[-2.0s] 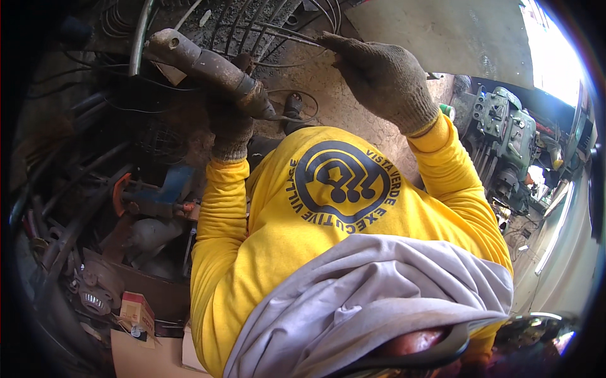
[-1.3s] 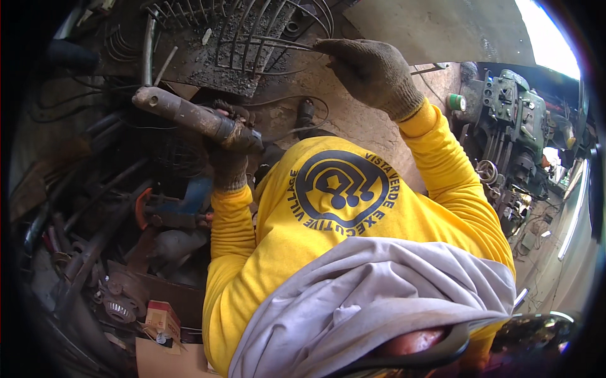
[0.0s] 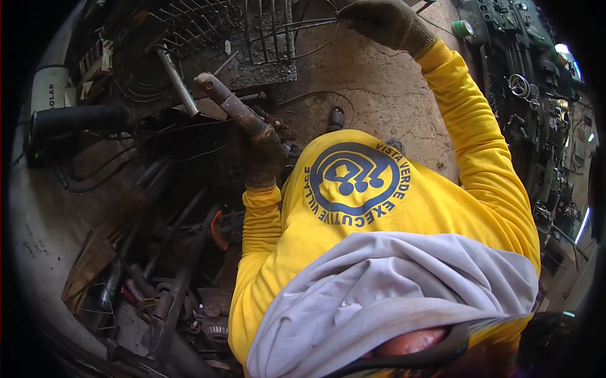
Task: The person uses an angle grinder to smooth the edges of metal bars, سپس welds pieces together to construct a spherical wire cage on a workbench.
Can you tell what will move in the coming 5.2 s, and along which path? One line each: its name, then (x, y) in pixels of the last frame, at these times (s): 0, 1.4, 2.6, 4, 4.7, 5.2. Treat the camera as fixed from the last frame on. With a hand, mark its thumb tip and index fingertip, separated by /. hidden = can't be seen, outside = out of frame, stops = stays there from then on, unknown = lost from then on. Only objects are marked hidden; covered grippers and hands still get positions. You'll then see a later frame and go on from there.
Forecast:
welding electrode holder: (241, 113) (237, 107) (247, 94) (250, 88) (252, 89) (255, 86)
thin curved metal rods: (303, 25) (280, 31) (278, 38) hidden (284, 28) (293, 29)
left hand: (257, 132)/(261, 119) (270, 129)/(255, 116) (274, 113)/(254, 107) (271, 119)/(273, 111) (285, 111)/(264, 102) (285, 103)/(259, 95)
right hand: (354, 24)/(347, 16) (324, 26)/(316, 20) (321, 29)/(311, 21) (332, 21)/(329, 22) (327, 20)/(316, 13) (327, 18)/(318, 13)

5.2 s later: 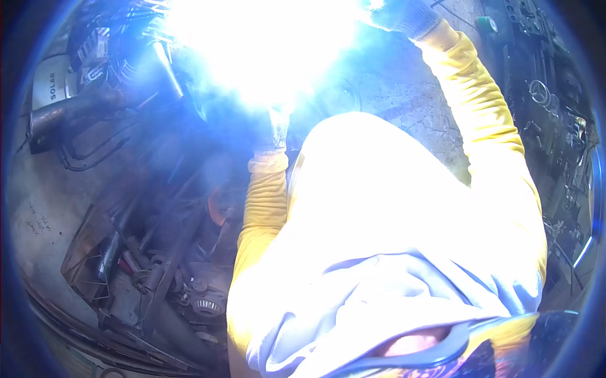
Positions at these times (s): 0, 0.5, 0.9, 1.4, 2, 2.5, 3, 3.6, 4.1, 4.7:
welding electrode holder: (255, 64) (257, 62) (255, 63) (258, 59) (260, 55) (259, 57) (253, 58) (259, 54) (254, 68) (235, 88)
thin curved metal rods: (305, 6) (314, 8) (309, 5) (302, 2) (301, 1) (317, 7) (309, 4) (299, 1) outside (303, 27)
left hand: (287, 82)/(260, 73) (293, 97)/(276, 77) (290, 93)/(271, 78) (285, 75)/(277, 74) (293, 72)/(276, 69) (290, 89)/(275, 76) (285, 84)/(266, 71) (293, 71)/(279, 72) (285, 83)/(272, 84) (265, 104)/(256, 94)
right hand: (343, 0)/outside outside (350, 0)/outside outside outside outside outside outside outside (346, 39)/(340, 28)

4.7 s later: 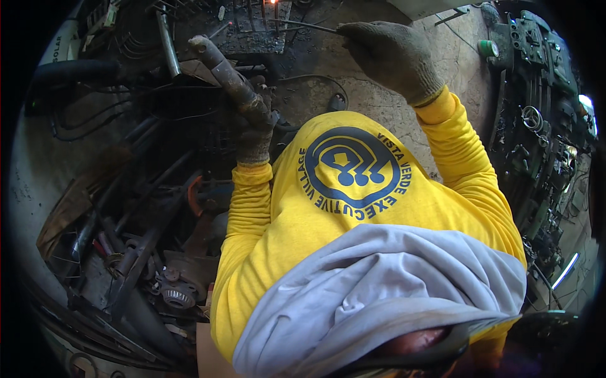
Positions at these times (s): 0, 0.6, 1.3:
thin curved metal rods: (308, 26) (292, 27) (300, 24)
left hand: (257, 98)/(250, 88) (263, 98)/(248, 88) (272, 101)/(257, 87)
right hand: (347, 41)/(343, 31) (331, 39)/(325, 30) (345, 34)/(339, 29)

